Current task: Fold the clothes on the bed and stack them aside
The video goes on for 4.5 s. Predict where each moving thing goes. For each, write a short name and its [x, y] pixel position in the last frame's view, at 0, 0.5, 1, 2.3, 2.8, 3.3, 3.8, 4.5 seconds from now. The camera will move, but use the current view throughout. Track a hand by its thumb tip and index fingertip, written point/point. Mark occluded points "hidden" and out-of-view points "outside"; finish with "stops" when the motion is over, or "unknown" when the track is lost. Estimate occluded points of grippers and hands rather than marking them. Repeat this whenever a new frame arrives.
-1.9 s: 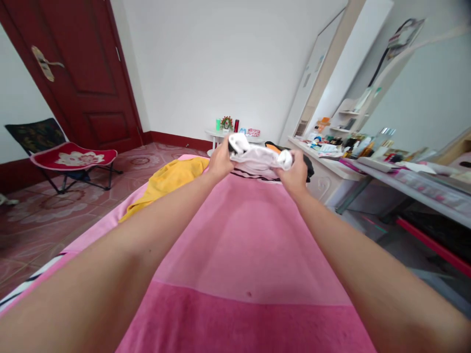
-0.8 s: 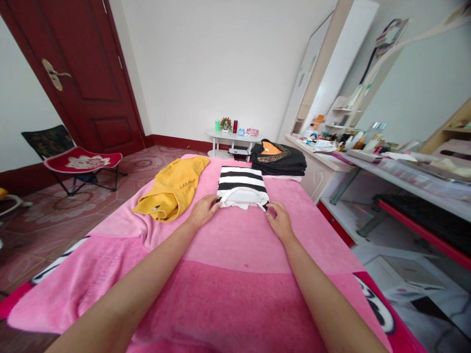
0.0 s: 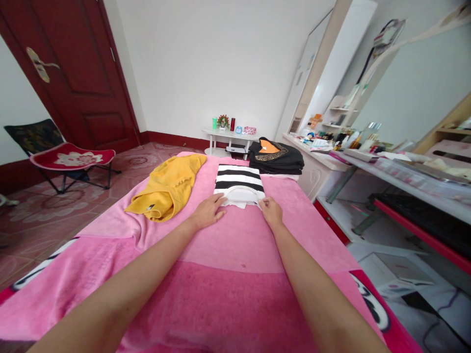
black and white striped top: [239, 184] [241, 185] [239, 185] [240, 186] [239, 185] [259, 192] [254, 192] [258, 188]
left hand: [224, 211]/[229, 199] [223, 210]/[228, 200] [223, 211]/[227, 201] [228, 190]/[218, 181] [227, 189]/[222, 180] [263, 212]/[258, 198] [255, 202]/[259, 201] [229, 188]/[233, 187]
right hand: [262, 201]/[262, 202] [271, 205]/[268, 203] [256, 208]/[256, 203] [263, 195]/[267, 194] [250, 196]/[256, 188] [280, 193]/[283, 190] [260, 182]/[260, 180] [261, 202]/[250, 202]

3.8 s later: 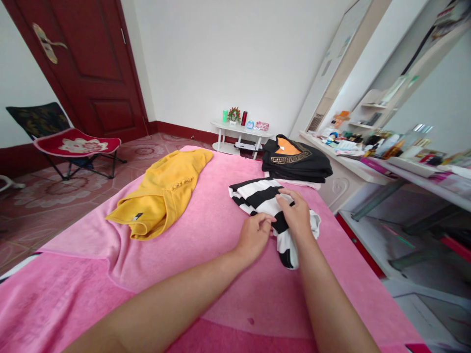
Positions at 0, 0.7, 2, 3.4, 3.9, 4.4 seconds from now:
black and white striped top: [271, 208] [276, 203] [287, 204] [313, 201] [322, 215] [315, 216]
left hand: [271, 222]/[276, 221] [237, 199]/[243, 197] [246, 201]/[252, 200] [247, 203]/[252, 202] stops
right hand: [280, 195]/[279, 191] [279, 223]/[264, 220] [302, 210]/[284, 194] [308, 201]/[332, 198] [317, 201]/[335, 195] [325, 206]/[330, 203]

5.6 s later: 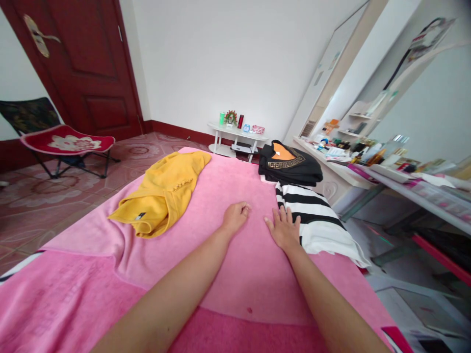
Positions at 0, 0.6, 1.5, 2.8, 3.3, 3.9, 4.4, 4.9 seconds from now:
yellow long-sleeved dress: [163, 192] [163, 192] [221, 228] [229, 248] [270, 203] [232, 211] [226, 213] [231, 206]
left hand: [247, 209]/[252, 210] [223, 270]/[236, 255] [255, 285]/[268, 259] [170, 253]/[197, 234] unknown
right hand: [268, 217]/[277, 208] [263, 227]/[269, 216] [271, 228]/[270, 222] [276, 343]/[266, 275] [394, 212]/[367, 201] [336, 177]/[330, 170] [258, 254]/[251, 227] [307, 233]/[296, 225]

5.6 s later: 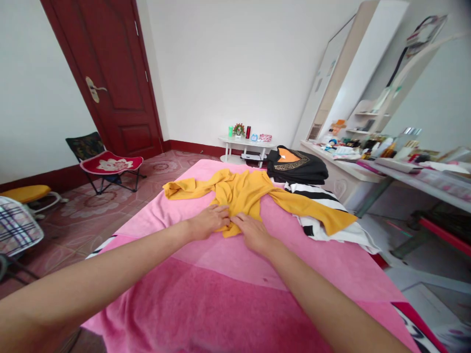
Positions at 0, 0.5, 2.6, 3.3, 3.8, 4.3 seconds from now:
yellow long-sleeved dress: [243, 198] [253, 201] [243, 248] [240, 241] [239, 236] [242, 231]
right hand: [248, 230]/[230, 220] [310, 220]/[304, 217] [323, 294]/[315, 285] [271, 216]/[267, 217] [270, 216]/[266, 216] [271, 189]/[275, 188]

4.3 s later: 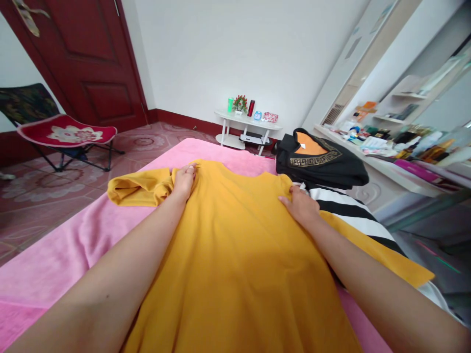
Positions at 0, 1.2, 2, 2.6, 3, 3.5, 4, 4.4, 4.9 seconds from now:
left hand: [193, 168]/[198, 163] [192, 171]/[197, 168] [221, 188]/[216, 175] [190, 224]/[194, 208] [203, 306]/[213, 262] [249, 228]/[252, 213] [257, 226]/[250, 204] [256, 224]/[250, 204] [257, 229]/[249, 206]
right hand: [285, 195]/[290, 193] [272, 176]/[271, 174] [254, 187]/[258, 180] [280, 239]/[275, 220] [329, 281]/[326, 269] [272, 244]/[261, 222] [264, 207]/[266, 194] [264, 208]/[271, 195] [265, 224]/[270, 206]

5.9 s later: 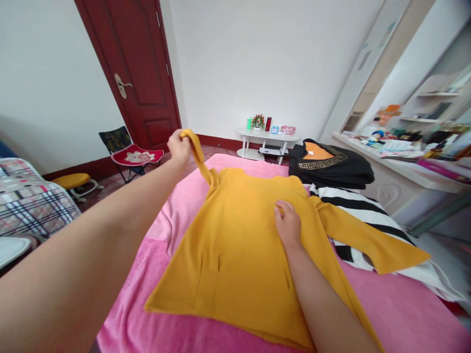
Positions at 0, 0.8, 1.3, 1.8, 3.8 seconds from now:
yellow long-sleeved dress: [250, 245] [252, 249] [252, 250] [271, 249] [282, 246]
left hand: [189, 134]/[190, 132] [191, 247]/[189, 242] [205, 257]/[196, 254] [251, 277]/[247, 270] [250, 207]/[253, 204]
right hand: [278, 209]/[274, 204] [250, 208]/[251, 201] [258, 185]/[257, 178] [272, 180]/[274, 171] [328, 194]/[327, 193]

